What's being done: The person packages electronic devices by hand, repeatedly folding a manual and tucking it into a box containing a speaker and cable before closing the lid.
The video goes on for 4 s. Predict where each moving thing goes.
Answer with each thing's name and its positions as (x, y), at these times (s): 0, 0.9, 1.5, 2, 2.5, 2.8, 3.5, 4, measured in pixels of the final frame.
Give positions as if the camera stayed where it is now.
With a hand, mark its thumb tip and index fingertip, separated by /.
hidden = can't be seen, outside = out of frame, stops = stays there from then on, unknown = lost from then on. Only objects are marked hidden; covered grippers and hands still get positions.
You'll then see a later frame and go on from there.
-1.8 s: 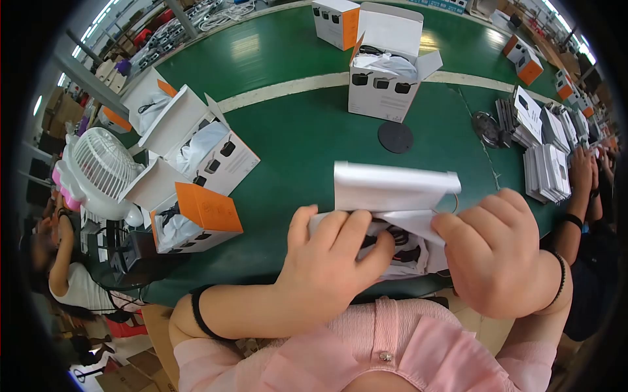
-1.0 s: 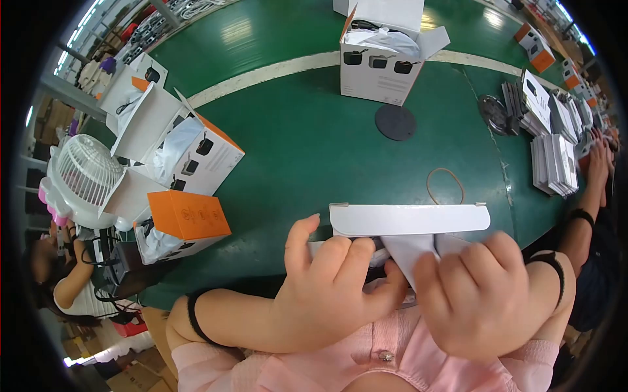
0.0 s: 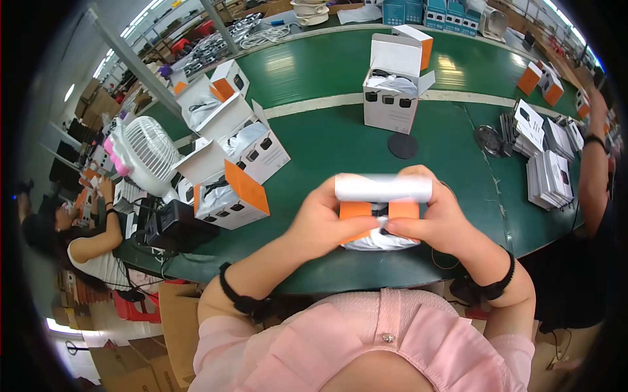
white and orange speaker box: (381, 216) (382, 226) (396, 217) (333, 19) (357, 45) (369, 46) stops
white and orange speaker box: (391, 98) (391, 98) (391, 98) (391, 98) (391, 98) (391, 98) (431, 100) (519, 172)
white user manual: hidden hidden hidden (530, 119) (528, 120) (521, 121) (488, 250) (459, 276)
left hand: (373, 227)/(368, 183) (365, 261)/(377, 217) (381, 240)/(403, 179) (328, 6)/outside (354, 47)/(351, 36) (362, 24)/(353, 18) (398, 61)/(397, 73) (507, 136)/(510, 147)
right hand: (391, 230)/(389, 182) (411, 269)/(383, 238) (433, 238)/(431, 180) (518, 128)/(525, 123) (528, 133)/(527, 136) (532, 121)/(532, 124) (491, 230)/(486, 230) (472, 265)/(467, 260)

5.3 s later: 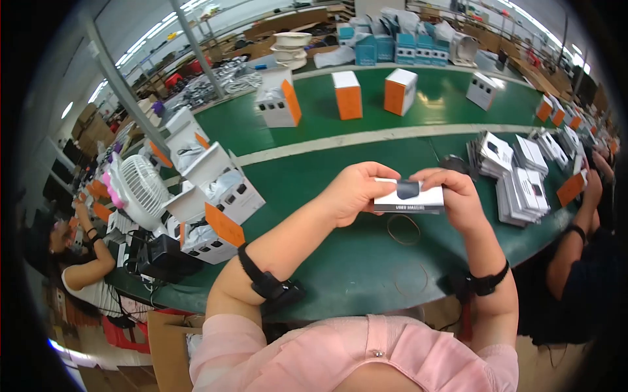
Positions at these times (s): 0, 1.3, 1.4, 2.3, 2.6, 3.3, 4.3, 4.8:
white and orange speaker box: (279, 102) (448, 163) (453, 197) (452, 208) (451, 206) (442, 204) stops
white user manual: (409, 196) (464, 125) (461, 158) (464, 193) (456, 197) (445, 205) stops
left hand: (395, 185)/(395, 179) (410, 140)/(405, 138) (419, 175)/(417, 167) (421, 235)/(432, 213) (432, 234)/(432, 229) (434, 236)/(434, 231) stops
right hand: (436, 192)/(426, 184) (483, 128)/(483, 120) (476, 152)/(474, 144) (486, 200)/(487, 191) (477, 204)/(480, 194) (469, 219)/(473, 217) (451, 201)/(458, 196) (464, 215)/(467, 210)

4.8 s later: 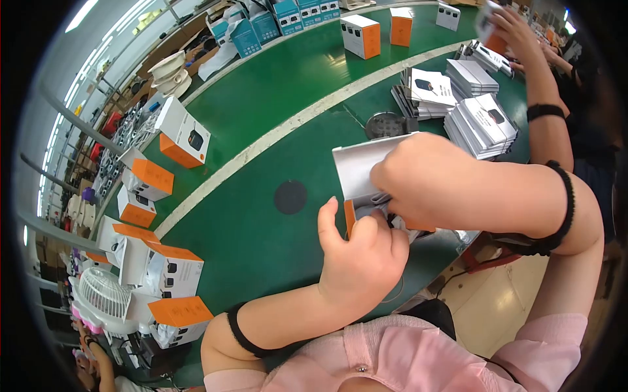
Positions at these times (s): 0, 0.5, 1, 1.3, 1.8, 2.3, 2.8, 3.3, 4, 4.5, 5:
white and orange speaker box: (378, 208) (371, 204) (387, 218) (388, 237) (388, 246) (376, 248) (305, 47) (376, 41) stops
white and orange speaker box: (169, 271) (169, 271) (169, 271) (169, 271) (169, 271) (169, 271) (169, 271) (169, 271) (169, 271) (182, 255) (273, 265)
left hand: (384, 244)/(383, 240) (387, 240)/(384, 240) (378, 265)/(363, 222) (381, 226)/(372, 183) (367, 249)/(388, 216) (369, 256)/(376, 221) (171, 127)/(161, 127) (187, 108)/(186, 116) (169, 293)/(130, 269) (176, 271)/(172, 268) (279, 303)/(274, 308)
right hand: (414, 207)/(416, 200) (422, 204)/(419, 197) (428, 169)/(418, 137) (412, 209)/(395, 149) (414, 242)/(390, 229) (410, 249)/(381, 239) (315, 47)/(323, 33) (308, 95)/(306, 65) (364, 266)/(335, 237) (411, 240)/(404, 226) (438, 119)/(443, 96)

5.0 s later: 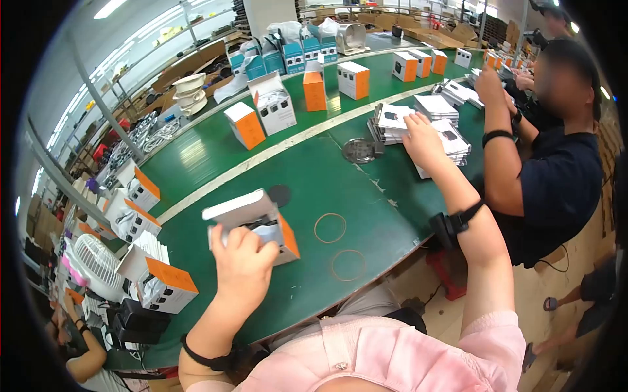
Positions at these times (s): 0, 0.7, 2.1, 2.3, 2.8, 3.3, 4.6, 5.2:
white and orange speaker box: (267, 238) (268, 241) (257, 222) (257, 222) (257, 222) (257, 222) (242, 223) (237, 242)
white user manual: (396, 117) (391, 117) (260, 270) (258, 269) (213, 230) (196, 232) (252, 217) (253, 250)
left hand: (270, 254)/(267, 253) (269, 259)/(269, 252) (265, 282)/(263, 255) (261, 282)/(258, 257) (212, 235)/(212, 222) (201, 243)/(195, 224) (211, 220)/(216, 225) (207, 242)/(207, 233)
right hand: (404, 135)/(407, 118) (407, 128)/(406, 127) (337, 143)/(339, 136) (375, 120)/(385, 119) (374, 131)/(378, 129) (377, 130)/(380, 129) (273, 216)/(270, 193) (285, 253)/(300, 241)

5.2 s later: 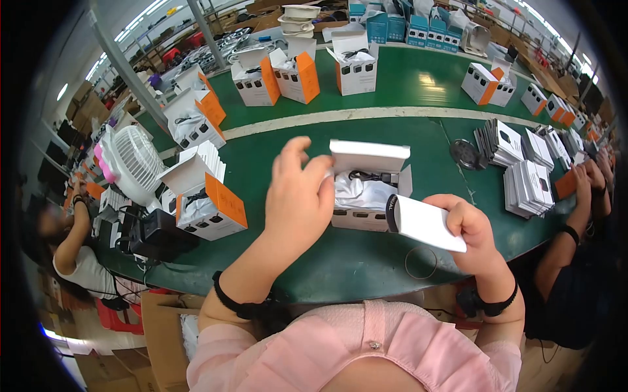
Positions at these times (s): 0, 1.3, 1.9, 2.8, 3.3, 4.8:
white user manual: (427, 222) (355, 171) (358, 178) hidden hidden hidden
left hand: (326, 181)/(332, 170) (351, 224)/(352, 187) (352, 220)/(353, 189) (358, 224)/(362, 195) (346, 190)/(336, 156) (348, 216)/(365, 193)
right hand: (431, 234)/(454, 229) (390, 175)/(390, 170) (402, 188)/(395, 183) (387, 199)/(384, 194) (400, 195)/(394, 155) (404, 206)/(389, 195)

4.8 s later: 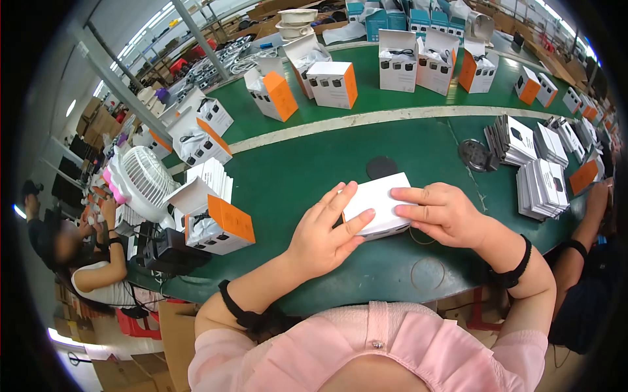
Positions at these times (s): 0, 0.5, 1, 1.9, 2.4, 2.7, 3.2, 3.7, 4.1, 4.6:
white and orange speaker box: (380, 208) (377, 204) (375, 201) (374, 194) (369, 196) (352, 148) (322, 71) (366, 64) stops
white and orange speaker box: (273, 95) (273, 95) (273, 95) (273, 95) (273, 95) (273, 95) (273, 95) (392, 55) (414, 71) (345, 195)
white user manual: hidden hidden hidden hidden hidden (532, 132) (520, 130) (514, 130) (514, 134) (512, 137)
left hand: (356, 234)/(372, 212) (356, 232)/(372, 211) (370, 235)/(358, 174) (366, 223)/(352, 163) (366, 225)/(363, 181) (343, 150)/(324, 124) (326, 71)/(309, 61) (358, 53)/(351, 52) (358, 63)/(357, 71) (291, 181)/(290, 186)
right hand: (415, 222)/(398, 212) (415, 217)/(404, 210) (409, 216)/(392, 159) (405, 197)/(403, 186) (402, 215)/(390, 199) (439, 197)/(444, 151) (514, 133)/(524, 124) (512, 148)/(512, 149) (514, 149)/(513, 147) (528, 145)/(529, 144)

